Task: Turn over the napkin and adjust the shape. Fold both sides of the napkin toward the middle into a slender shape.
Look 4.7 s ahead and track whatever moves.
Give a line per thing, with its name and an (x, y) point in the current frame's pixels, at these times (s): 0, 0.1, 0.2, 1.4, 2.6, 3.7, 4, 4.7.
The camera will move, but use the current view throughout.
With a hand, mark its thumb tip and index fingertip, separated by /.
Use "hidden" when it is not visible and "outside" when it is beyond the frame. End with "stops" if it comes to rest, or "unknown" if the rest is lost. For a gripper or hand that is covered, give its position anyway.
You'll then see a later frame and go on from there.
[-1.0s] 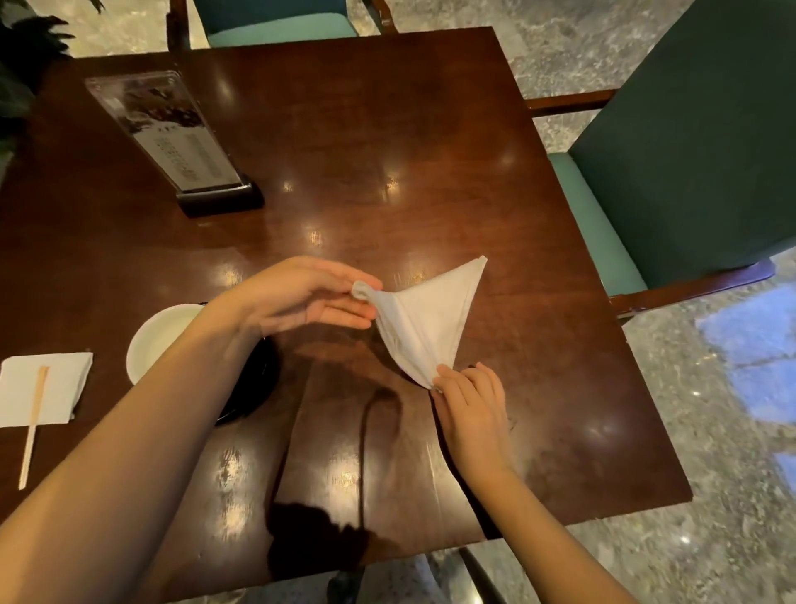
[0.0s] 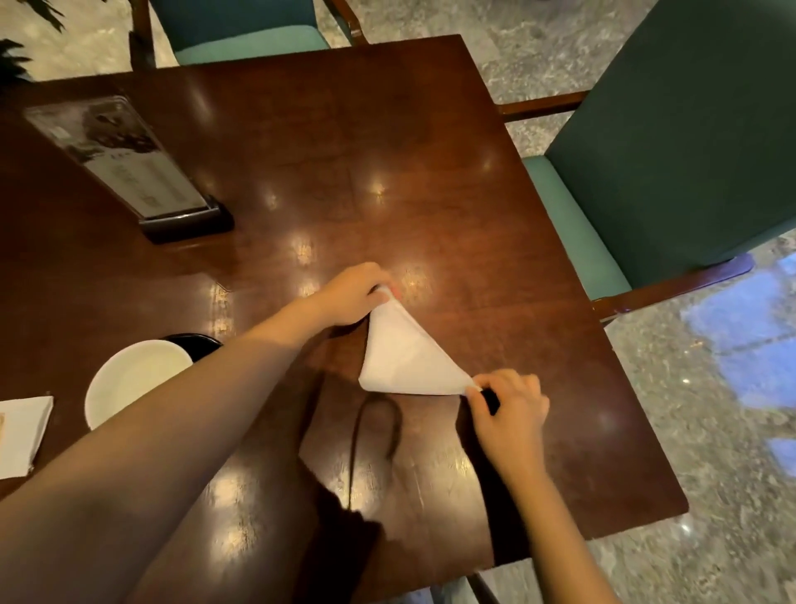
white triangular folded napkin: (405, 356) (404, 362) (397, 370) (411, 363) (408, 371) (397, 377) (390, 371) (398, 358)
left hand: (383, 291)/(393, 300) (365, 302)/(375, 305) (352, 313)/(362, 315) (381, 361)/(397, 328) (382, 364)/(404, 327) (372, 357)/(375, 319) (326, 345)/(322, 304) (397, 342)/(404, 327)
right hand: (471, 385)/(467, 387) (475, 368)/(469, 370) (470, 355)/(470, 364) (390, 441)/(390, 384) (379, 479)/(379, 453) (431, 390)/(431, 347) (432, 388)/(430, 348) (397, 353)/(402, 358)

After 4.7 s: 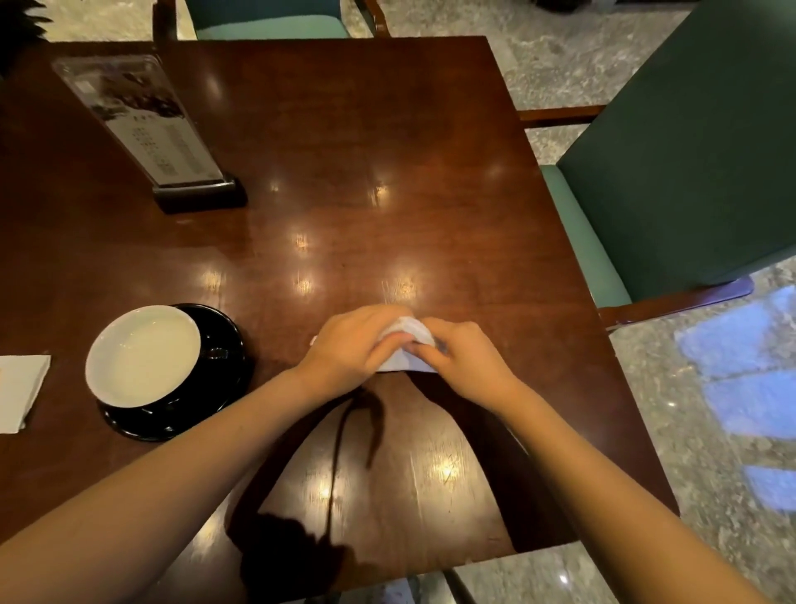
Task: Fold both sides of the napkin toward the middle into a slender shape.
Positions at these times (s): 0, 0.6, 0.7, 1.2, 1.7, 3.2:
white triangular folded napkin: (405, 344) (415, 345) (426, 342) (360, 322) (309, 325) (307, 354)
left hand: (407, 327)/(414, 314) (397, 354)/(395, 370) (382, 348)/(369, 377) (391, 313)/(378, 311) (315, 333)/(299, 297) (309, 438)/(298, 434)
right hand: (405, 339)/(408, 346) (442, 339)/(448, 362) (456, 340)/(458, 361) (371, 389)/(355, 372) (326, 307)/(308, 298) (281, 288)/(283, 290)

